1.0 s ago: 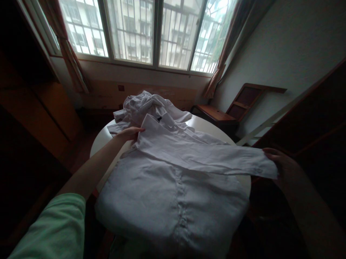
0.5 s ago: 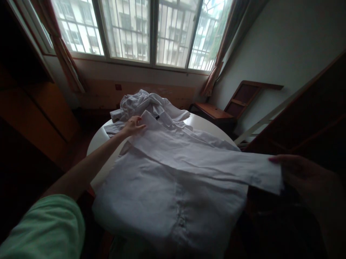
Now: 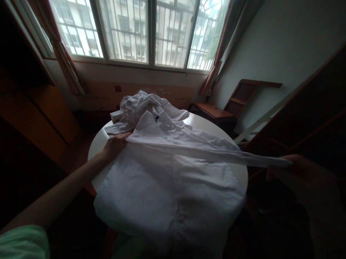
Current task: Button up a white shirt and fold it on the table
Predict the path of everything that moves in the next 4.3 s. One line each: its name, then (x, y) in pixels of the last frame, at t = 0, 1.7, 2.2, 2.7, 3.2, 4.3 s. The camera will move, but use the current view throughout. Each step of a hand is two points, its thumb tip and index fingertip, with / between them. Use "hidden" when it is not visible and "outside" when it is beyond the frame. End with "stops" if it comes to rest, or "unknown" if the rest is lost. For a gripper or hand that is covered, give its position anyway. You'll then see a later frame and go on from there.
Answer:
left hand: (126, 142)/(134, 133) (151, 117)/(145, 116) (147, 113)/(145, 113) (148, 115)/(146, 116) (143, 116)/(141, 118) (134, 133)/(134, 135)
right hand: (265, 169)/(268, 167) (245, 214)/(244, 214) (245, 218)/(242, 217) (260, 219)/(257, 217) (245, 210)/(242, 214) (240, 206)/(239, 206)

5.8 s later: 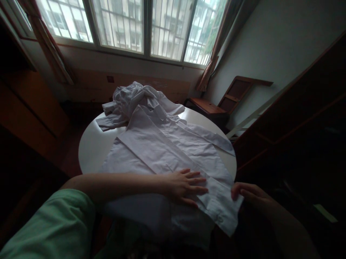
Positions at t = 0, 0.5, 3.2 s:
left hand: (196, 208)/(209, 192) (196, 210)/(207, 195) (166, 136)/(176, 149)
right hand: (237, 189)/(234, 199) (217, 175)/(213, 177) (179, 108)/(180, 117)

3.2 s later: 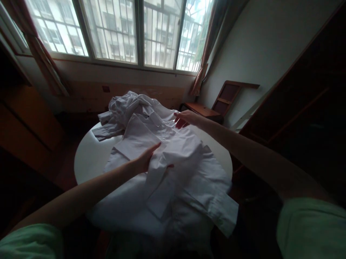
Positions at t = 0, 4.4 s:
white long-sleeved button-up shirt: (165, 175) (172, 177)
left hand: (162, 143)/(173, 155) (134, 189)/(130, 190)
right hand: (172, 115)/(175, 124) (207, 143)/(202, 139)

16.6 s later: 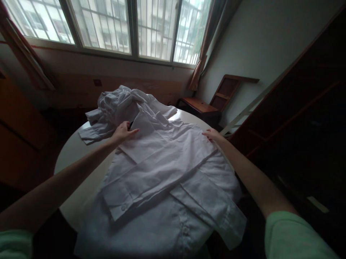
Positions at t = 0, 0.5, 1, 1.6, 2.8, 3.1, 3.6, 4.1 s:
white long-sleeved button-up shirt: (165, 183) (165, 182) (161, 169) stops
left hand: (139, 131)/(130, 125) (135, 110)/(134, 110) (126, 97)/(120, 99) (151, 157)/(154, 148) (119, 152)/(120, 154) (148, 134)/(149, 136) (138, 131)/(137, 142) (126, 155)/(126, 155)

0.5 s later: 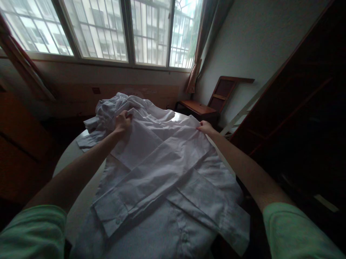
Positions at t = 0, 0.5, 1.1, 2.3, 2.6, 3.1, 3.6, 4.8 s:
white long-sleeved button-up shirt: (165, 187) (160, 173) (162, 174) (161, 178) (160, 177) (160, 178) (161, 176) (161, 173)
left hand: (132, 115)/(130, 116) (122, 103)/(116, 106) (149, 163)/(152, 153) (116, 159)/(117, 161) (145, 139)/(146, 141) (134, 137)/(134, 148) (123, 162)/(123, 161) (149, 171)/(156, 162)

